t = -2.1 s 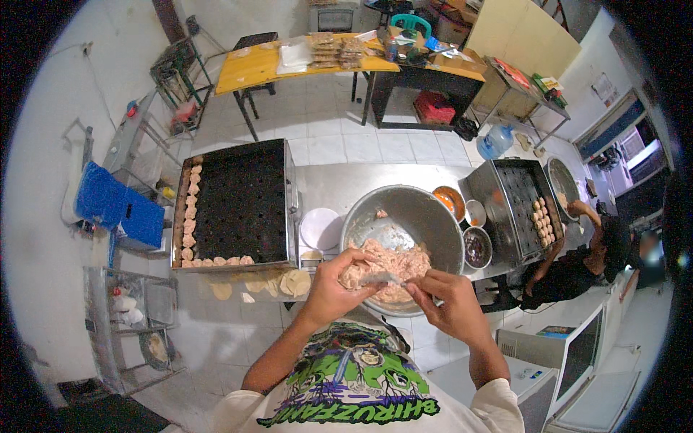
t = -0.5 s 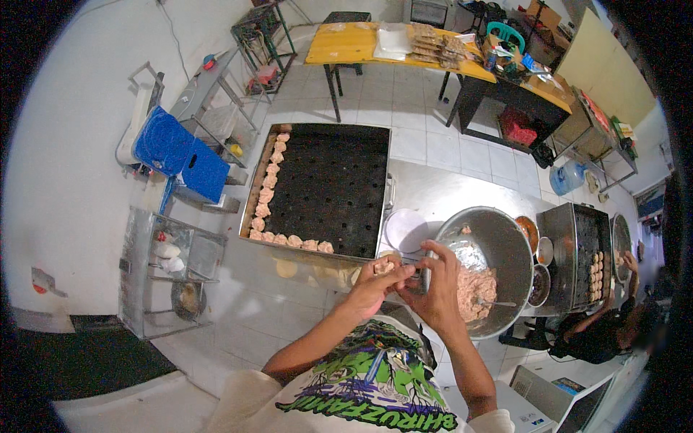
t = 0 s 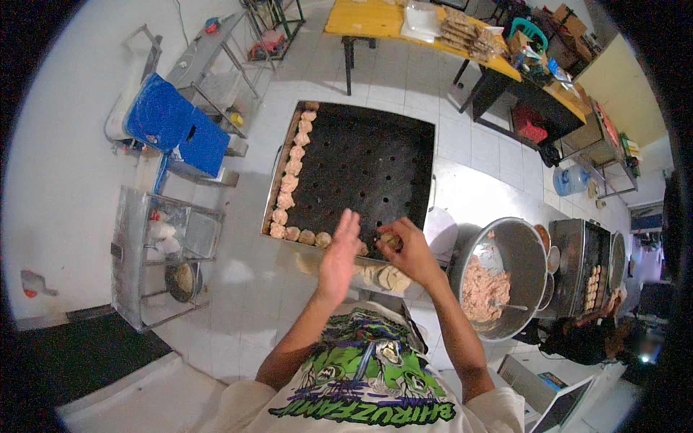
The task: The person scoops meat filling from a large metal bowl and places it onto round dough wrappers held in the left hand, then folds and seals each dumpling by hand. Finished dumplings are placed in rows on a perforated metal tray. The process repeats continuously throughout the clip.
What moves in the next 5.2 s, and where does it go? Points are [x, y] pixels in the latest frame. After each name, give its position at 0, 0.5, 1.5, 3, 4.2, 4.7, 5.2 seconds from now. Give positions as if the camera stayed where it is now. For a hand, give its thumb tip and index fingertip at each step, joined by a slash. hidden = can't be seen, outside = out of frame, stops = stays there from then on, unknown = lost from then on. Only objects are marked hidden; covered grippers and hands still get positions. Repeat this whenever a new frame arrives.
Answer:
dough-wrapped meat dumpling: [390, 240] [376, 255] stops
round dough dumpling wrapper: hidden hidden hidden [380, 276] [495, 308] [503, 316] [501, 317]
left hand: [335, 233]/[354, 214] [307, 221]/[327, 220] [363, 288]/[357, 277] [353, 281]/[346, 271] [485, 297]/[486, 284] [497, 324]/[499, 318] [492, 325]/[495, 320]
right hand: [380, 250]/[383, 234] [380, 258]/[376, 250] [398, 282]/[403, 270] [377, 275]/[381, 274] [496, 309]/[495, 304] [506, 321]/[508, 311] [502, 325]/[513, 310]

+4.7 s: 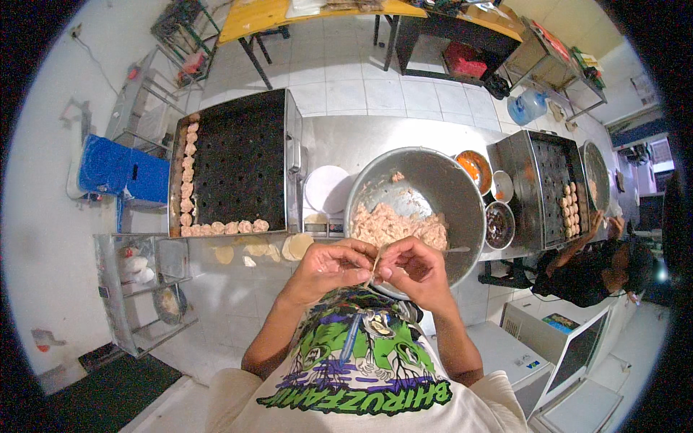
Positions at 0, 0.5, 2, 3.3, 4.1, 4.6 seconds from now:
metal fork: [457, 249] [457, 249] [433, 252] [399, 234] [415, 245] hidden
round dough dumpling wrapper: [375, 266] [370, 268] [317, 251] [354, 263] [363, 236] [362, 236]
left hand: [365, 276]/[370, 268] [360, 278]/[365, 272] [298, 249]/[307, 232] [347, 248]/[364, 248] [343, 223]/[366, 217] [334, 221]/[365, 216]
right hand: [382, 272]/[384, 258] [373, 277]/[386, 256] [450, 247]/[455, 247] [407, 231]/[417, 229] [418, 245]/[429, 258] [436, 236]/[446, 239]

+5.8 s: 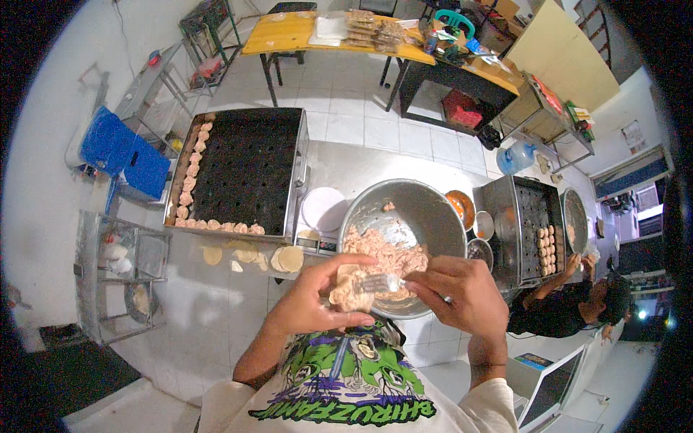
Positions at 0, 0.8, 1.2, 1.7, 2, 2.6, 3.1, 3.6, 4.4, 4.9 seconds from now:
metal fork: [388, 283] [386, 281] [380, 285] [386, 265] [380, 268] [391, 303] [433, 262] [392, 278] [413, 254] [431, 276]
round dough dumpling wrapper: [351, 289] [349, 286] [353, 281] [354, 271] [351, 272] [366, 288] [363, 272] [361, 276] [333, 263] [277, 240]
left hand: [375, 318]/[376, 267] [381, 301]/[379, 266] [381, 301]/[379, 266] [383, 288]/[378, 261] [378, 286]/[380, 261] [369, 296]/[374, 275] [382, 293]/[380, 252] [382, 300]/[382, 273] [364, 281]/[358, 263] [311, 243]/[304, 245]
right hand: [413, 289]/[413, 279] [411, 294]/[413, 285] [416, 301]/[413, 288] [424, 288]/[424, 276] [417, 289]/[412, 277] [407, 301]/[412, 318] [444, 275]/[447, 283] [419, 289]/[416, 280] [424, 269]/[430, 271] [327, 263]/[332, 238]

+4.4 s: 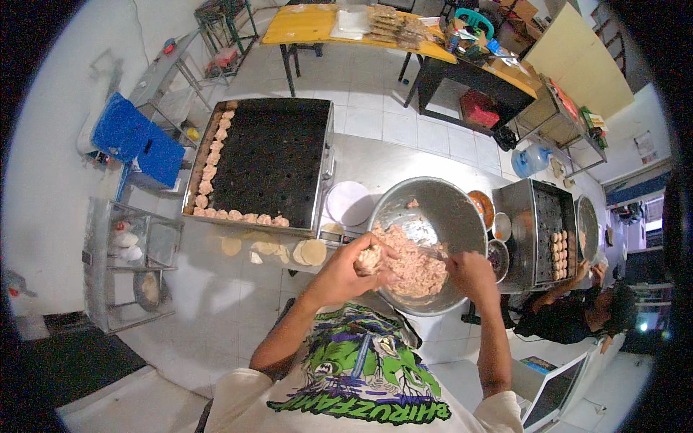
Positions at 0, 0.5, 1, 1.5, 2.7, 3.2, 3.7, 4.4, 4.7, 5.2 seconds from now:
metal fork: [434, 252] [437, 269] stops
round dough dumpling wrapper: [368, 260] [310, 235] [255, 205] [229, 198] [211, 203] stops
round dough dumpling wrapper: hidden hidden hidden hidden hidden hidden hidden hidden [319, 252] [346, 242]
left hand: [396, 279]/[390, 260] [343, 239]/[335, 240] [236, 206]/[266, 193] [153, 230]/[171, 217] [216, 246]/[215, 236] [215, 261]/[210, 241] [205, 274]/[212, 253] [326, 270]/[326, 263] [314, 256]/[311, 256] [334, 252]/[337, 254]
right hand: [447, 268]/[452, 270] [357, 259]/[364, 235] [261, 225]/[265, 193] [233, 212]/[230, 196] [229, 210]/[222, 209] [269, 221]/[261, 222] [286, 212]/[277, 211] [388, 249]/[381, 241] [379, 249]/[371, 243] [338, 258]/[348, 257]

